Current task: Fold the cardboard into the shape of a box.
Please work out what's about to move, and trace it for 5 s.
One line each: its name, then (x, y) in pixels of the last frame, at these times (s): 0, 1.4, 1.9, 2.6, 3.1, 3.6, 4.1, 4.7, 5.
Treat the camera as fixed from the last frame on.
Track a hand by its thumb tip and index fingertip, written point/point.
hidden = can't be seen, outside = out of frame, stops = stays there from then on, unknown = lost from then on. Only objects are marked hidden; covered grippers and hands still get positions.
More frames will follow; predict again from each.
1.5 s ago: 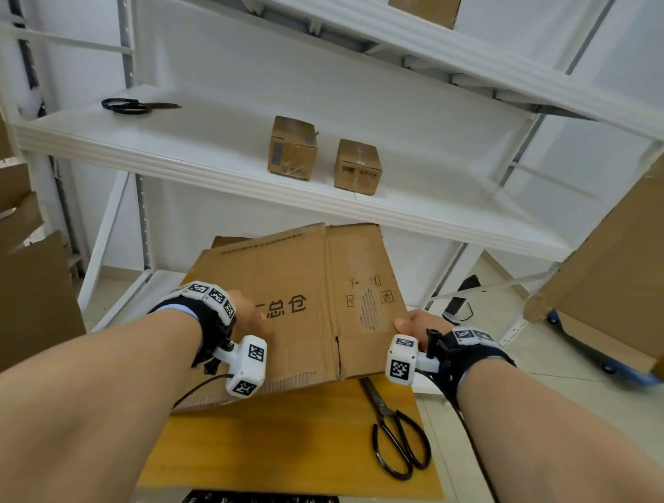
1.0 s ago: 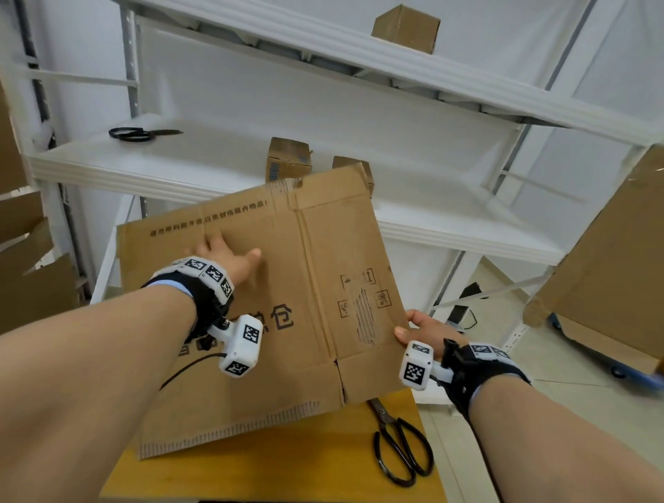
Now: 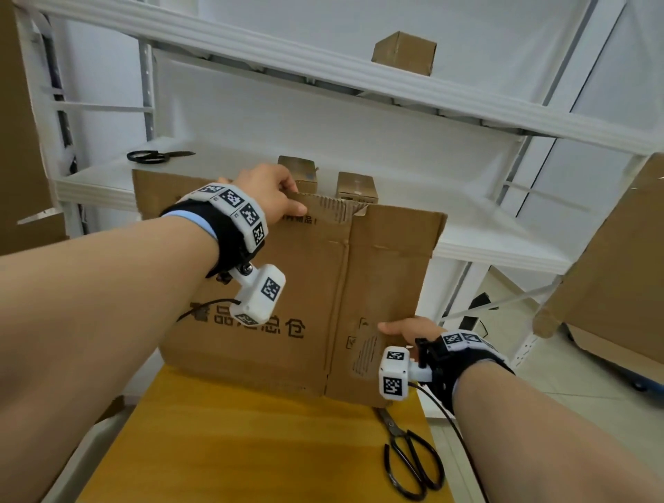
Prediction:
large printed cardboard box: (285, 290) (276, 317) (263, 335) stops
left hand: (307, 206)/(293, 195) (336, 238)/(332, 232) (272, 205)/(265, 215) (179, 241)/(186, 246) (219, 244)/(199, 263) (222, 241)/(203, 280) (219, 240)/(204, 280) (239, 288)/(223, 284) (230, 299)/(229, 258)
right hand: (369, 329)/(389, 335) (369, 204)/(386, 223) (353, 269)/(370, 271) (361, 269)/(359, 281) (357, 276)/(364, 290) (370, 245)/(366, 282) (366, 249)/(359, 293) (365, 250)/(360, 291) (345, 289)/(357, 297)

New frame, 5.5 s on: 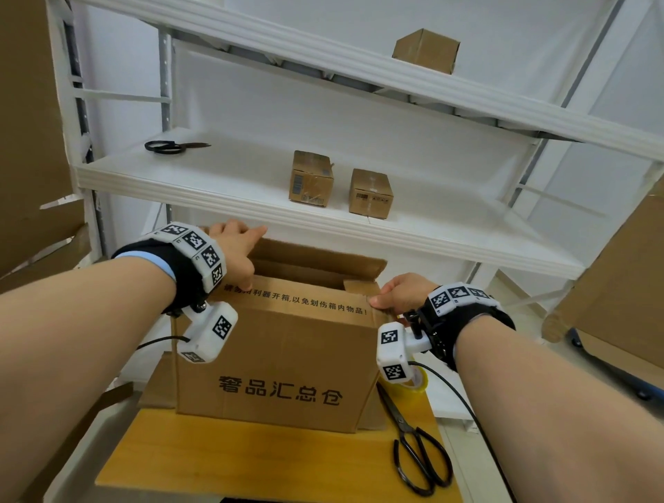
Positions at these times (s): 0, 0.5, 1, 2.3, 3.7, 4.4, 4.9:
large printed cardboard box: (280, 337) (280, 345) (270, 345) (266, 346) (299, 250) (297, 247) (300, 263)
left hand: (249, 286)/(262, 227) (269, 322)/(263, 263) (262, 325)/(260, 264) (242, 326)/(255, 265) (244, 180)/(241, 199) (295, 201)/(284, 172) (304, 238)/(309, 199)
right hand: (368, 303)/(380, 304) (356, 301)/(374, 293) (270, 328)/(285, 268) (261, 333)/(261, 266) (359, 226)/(375, 217) (409, 246)/(377, 270) (430, 277)/(391, 295)

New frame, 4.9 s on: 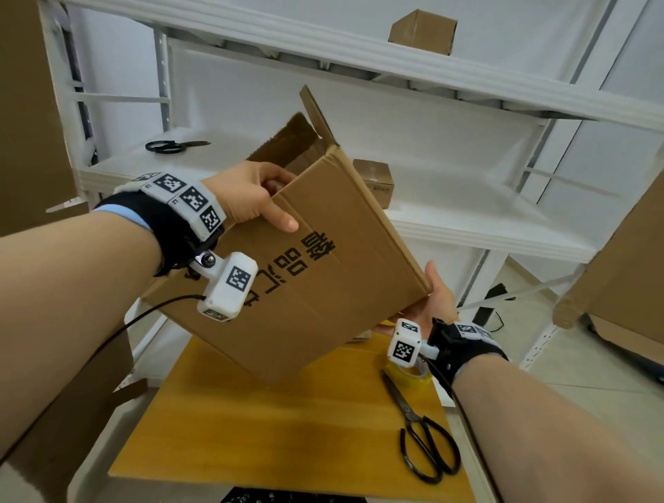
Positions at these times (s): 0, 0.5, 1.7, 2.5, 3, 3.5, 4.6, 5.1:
large printed cardboard box: (296, 254) (292, 306) (299, 330) (299, 326) (294, 330) (296, 327) (292, 336) (289, 336)
left hand: (296, 228)/(302, 189) (313, 288)/(319, 240) (352, 326)/(344, 284) (325, 252)/(316, 260) (327, 271)/(320, 243) (319, 266)/(329, 250) (333, 316)/(354, 285) (339, 316)/(341, 304)
right hand: (429, 264)/(391, 284) (389, 338)/(383, 339) (399, 240)/(409, 260) (403, 264)/(408, 256) (401, 269)/(408, 267) (390, 279)/(395, 286) (382, 263)/(396, 279) (357, 259)/(368, 295)

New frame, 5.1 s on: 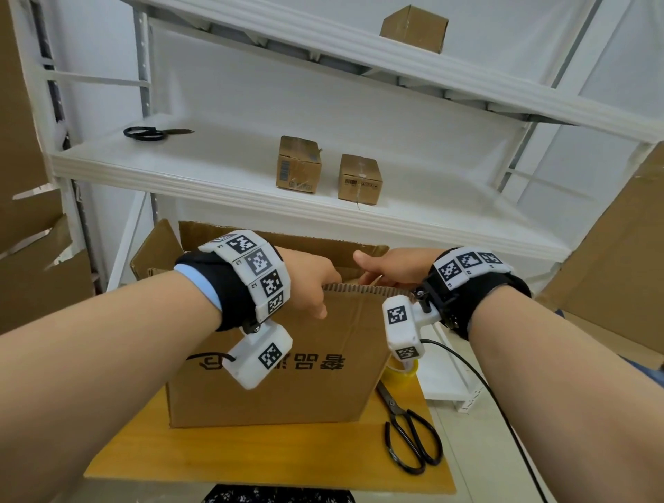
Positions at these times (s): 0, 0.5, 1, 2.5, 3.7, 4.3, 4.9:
large printed cardboard box: (278, 332) (271, 333) (266, 333) (265, 329) (266, 341) (272, 339) (273, 338)
left hand: (329, 312)/(331, 299) (340, 280)/(312, 296) (250, 258)/(249, 238) (187, 262)/(224, 236) (217, 298)/(247, 262) (264, 271)/(247, 264) (249, 283)/(252, 267)
right hand: (348, 255)/(358, 291) (325, 313)/(338, 303) (276, 289)/(301, 290) (282, 298)/(293, 304) (306, 256)/(324, 290) (319, 283)/(336, 288) (339, 295)/(348, 277)

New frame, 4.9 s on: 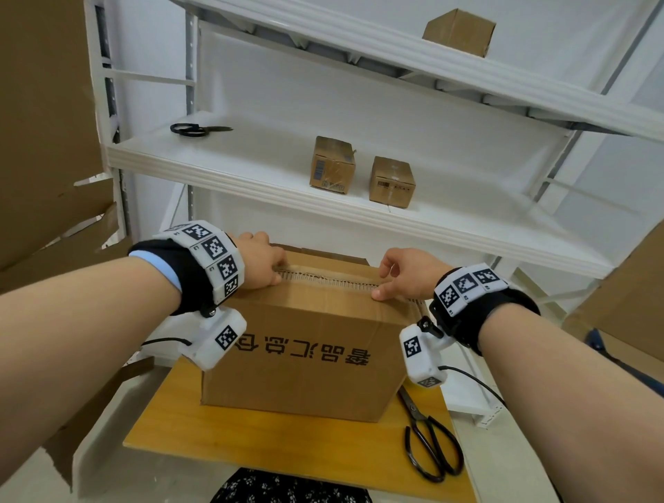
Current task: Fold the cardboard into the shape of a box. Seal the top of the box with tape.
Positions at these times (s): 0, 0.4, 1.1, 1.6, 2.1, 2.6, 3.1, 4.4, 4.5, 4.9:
large printed cardboard box: (304, 332) (303, 331) (303, 331) (292, 322) (295, 320) (302, 318) (302, 322) (298, 316) stops
roll of yellowish clear tape: (422, 367) (422, 367) (422, 367) (422, 367) (422, 367) (422, 367) (422, 367) (422, 367) (422, 367) (420, 352)
left hand: (285, 277)/(287, 262) (284, 277)/(288, 265) (341, 325)/(336, 268) (323, 308)/(314, 257) (326, 303)/(319, 260) (334, 298)/(329, 260) (334, 305)/(322, 263) (346, 285)/(348, 270) (354, 290)/(349, 270) (356, 288)/(348, 263)
right hand: (371, 295)/(380, 277) (369, 291)/(373, 269) (369, 289)/(395, 262) (368, 276)/(387, 257) (403, 278)/(404, 278) (410, 267)/(400, 273) (379, 269)/(397, 283) unknown

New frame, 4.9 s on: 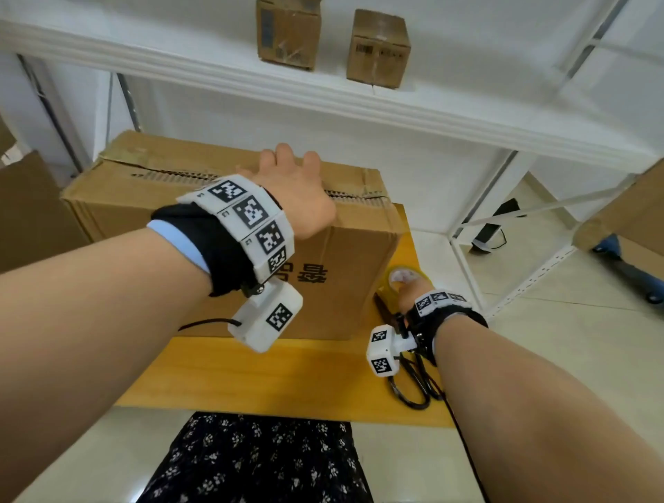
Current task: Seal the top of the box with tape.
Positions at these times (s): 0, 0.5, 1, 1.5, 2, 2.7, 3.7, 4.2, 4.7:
large printed cardboard box: (244, 239) (243, 237) (248, 242) (240, 252) stops
roll of yellowish clear tape: (405, 280) (411, 265) (362, 51) (210, 76) (131, 93) (163, 88) (135, 98) (31, 55) outside
left hand: (317, 202)/(308, 167) (315, 203)/(308, 170) (287, 183)/(295, 161) (248, 171)/(258, 158) (232, 111)/(254, 99) (198, 76)/(202, 73) (157, 125)/(164, 132) (111, 101)/(121, 110) (85, 90)/(100, 101)
right hand: (400, 298)/(407, 286) (415, 283)/(417, 271) (385, 107)/(386, 94) (296, 130)/(295, 114) (260, 143)/(244, 129) (258, 147)/(302, 98) (278, 126)/(286, 114) (202, 103)/(218, 94) (194, 95)/(213, 92)

